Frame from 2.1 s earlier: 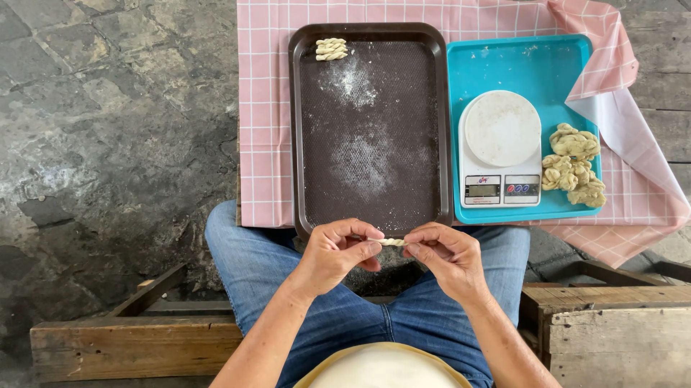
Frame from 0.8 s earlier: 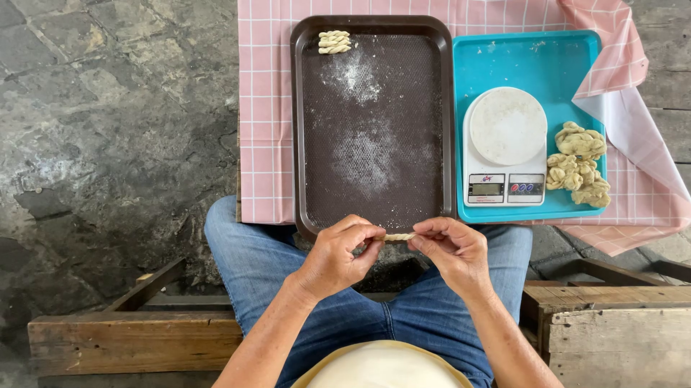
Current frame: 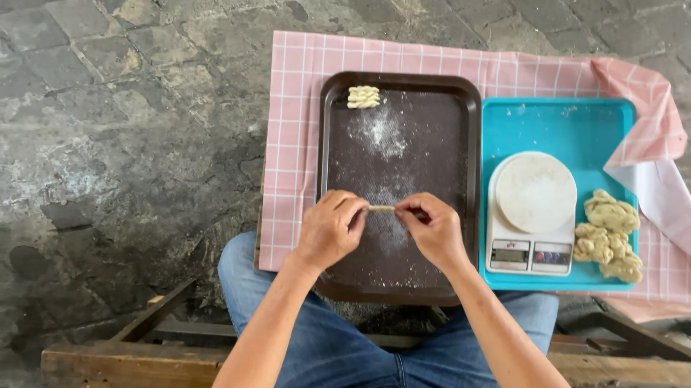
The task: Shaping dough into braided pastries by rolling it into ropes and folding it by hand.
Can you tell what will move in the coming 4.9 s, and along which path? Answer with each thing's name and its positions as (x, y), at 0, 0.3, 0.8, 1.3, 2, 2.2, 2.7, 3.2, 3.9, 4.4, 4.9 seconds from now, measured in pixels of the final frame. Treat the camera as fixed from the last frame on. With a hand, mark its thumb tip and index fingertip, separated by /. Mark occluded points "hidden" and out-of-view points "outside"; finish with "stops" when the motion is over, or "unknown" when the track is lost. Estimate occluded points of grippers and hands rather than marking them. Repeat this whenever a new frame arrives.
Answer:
braided dough strip: (381, 208) (366, 127) (362, 108) stops
left hand: (365, 208)/(367, 209) (349, 125)/(349, 128) (344, 107)/(343, 109) (345, 162)/(346, 161) (403, 185)/(394, 152) (406, 162)/(393, 130) (404, 156)/(392, 122) (396, 149)/(385, 118) (384, 152)/(383, 118) (394, 178)/(385, 144) (407, 195)/(400, 160)
right hand: (399, 212)/(398, 208) (384, 130)/(381, 125) (380, 106)/(381, 105) (406, 149)/(403, 142) (514, 312)/(513, 302) (508, 316)/(507, 308) (492, 308)/(490, 298) (478, 308)/(476, 298) (472, 307)/(469, 297) (478, 310)/(474, 302) (484, 313)/(481, 304)

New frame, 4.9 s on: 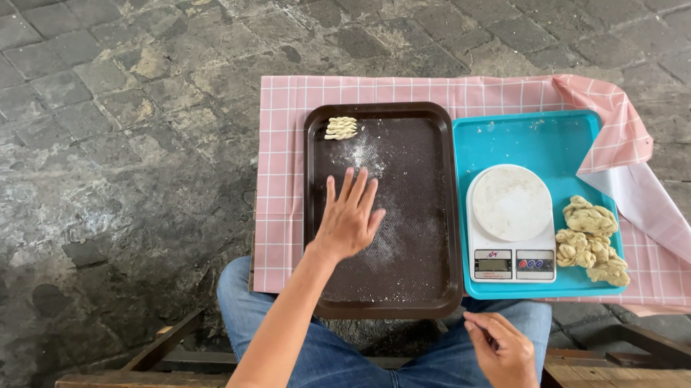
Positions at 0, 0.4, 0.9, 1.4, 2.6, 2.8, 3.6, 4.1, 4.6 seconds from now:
small dough piece: hidden hidden hidden hidden hidden hidden (584, 281) (531, 311) (449, 351)
left hand: (386, 212)/(377, 180) (365, 273)/(358, 241) (364, 273)/(359, 246) (363, 274)/(357, 245) (364, 274)/(358, 246) (366, 273)/(360, 246) (367, 272)/(360, 247) (415, 310)/(417, 286) (451, 361)/(456, 357)
right hand: (469, 324)/(465, 315) (561, 300)/(558, 299) (577, 267)/(594, 260) (587, 260)/(591, 248) (588, 274)/(589, 278) (580, 266)/(590, 265) (578, 287)/(587, 284) (533, 320)/(536, 311) (454, 349)/(461, 346)

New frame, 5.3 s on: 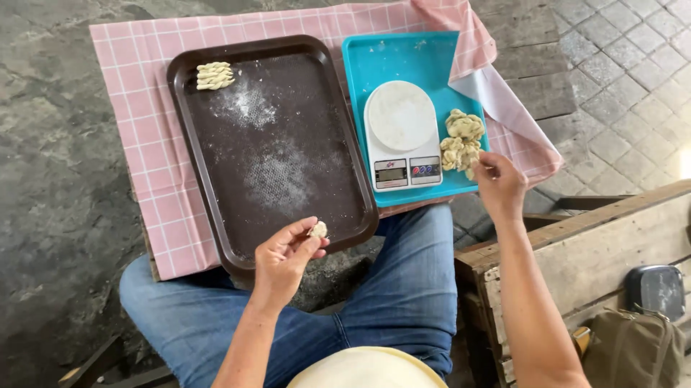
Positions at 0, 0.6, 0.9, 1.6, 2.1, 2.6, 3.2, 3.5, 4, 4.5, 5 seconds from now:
small dough piece: (318, 230) (343, 234) (398, 142) (401, 132) (401, 132) (405, 136) (316, 242) (316, 248) (319, 258) (324, 248) (326, 254)
left hand: (318, 241)/(316, 222) (341, 240)/(339, 226) (319, 241)/(319, 225) (293, 240)/(297, 229) (294, 239)/(298, 228) (288, 239)/(290, 229) (321, 246)/(323, 235) (314, 244)/(318, 238) (321, 255)/(318, 246) (326, 249)/(324, 241) (326, 251)/(326, 242)
right hand: (475, 164)/(480, 156) (351, 237)/(349, 228) (401, 147)/(400, 149) (377, 213)/(380, 201) (393, 201)/(395, 197) (400, 135)/(401, 133) (326, 243)/(322, 239) (327, 253)/(320, 233) (329, 257)/(324, 255) (330, 252)/(337, 225) (326, 256)/(326, 244)

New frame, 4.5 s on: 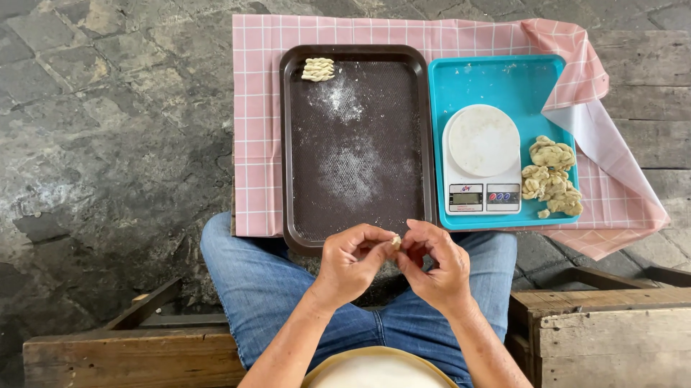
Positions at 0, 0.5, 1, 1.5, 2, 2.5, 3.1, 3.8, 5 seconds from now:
small dough piece: (396, 241) (396, 247) (395, 244) (397, 252) (407, 262) (397, 252) (400, 259) (395, 255) (397, 253)
left hand: (393, 244)/(394, 237) (392, 247)/(393, 239) (393, 245)/(396, 238) (394, 248)/(395, 241) (401, 261)/(401, 258) (394, 256)/(398, 246) (400, 266)/(400, 246) (391, 252)/(393, 259) (389, 252)/(391, 247)
right hand: (396, 249)/(409, 224) (392, 250)/(396, 240) (398, 245)/(396, 243) (395, 255)/(401, 245) (407, 269)/(412, 253) (401, 259)/(401, 253) (410, 250)/(391, 255) (396, 261)/(398, 267) (396, 261)/(398, 277)

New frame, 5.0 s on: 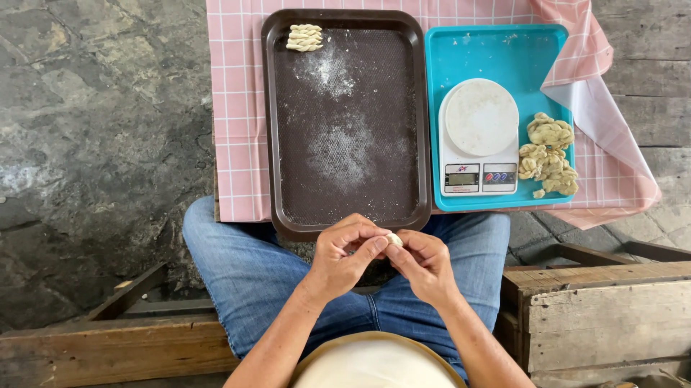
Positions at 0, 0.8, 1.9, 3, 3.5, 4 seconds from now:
right hand: (392, 245)/(394, 262) (397, 229)/(390, 251) (389, 249)/(388, 239) (393, 253)/(391, 245) (382, 251)/(386, 241) (387, 244)/(387, 235)

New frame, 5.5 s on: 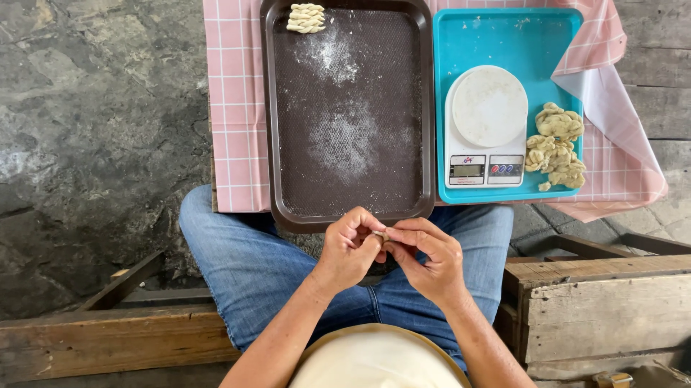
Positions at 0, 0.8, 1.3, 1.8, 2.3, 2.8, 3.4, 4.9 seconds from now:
left hand: (381, 236)/(386, 229) (383, 235)/(389, 228) (381, 236)/(389, 227) (387, 236)/(387, 217) (386, 236)/(392, 224) (387, 234)/(394, 220) (387, 234)/(399, 218) (372, 234)/(388, 222)

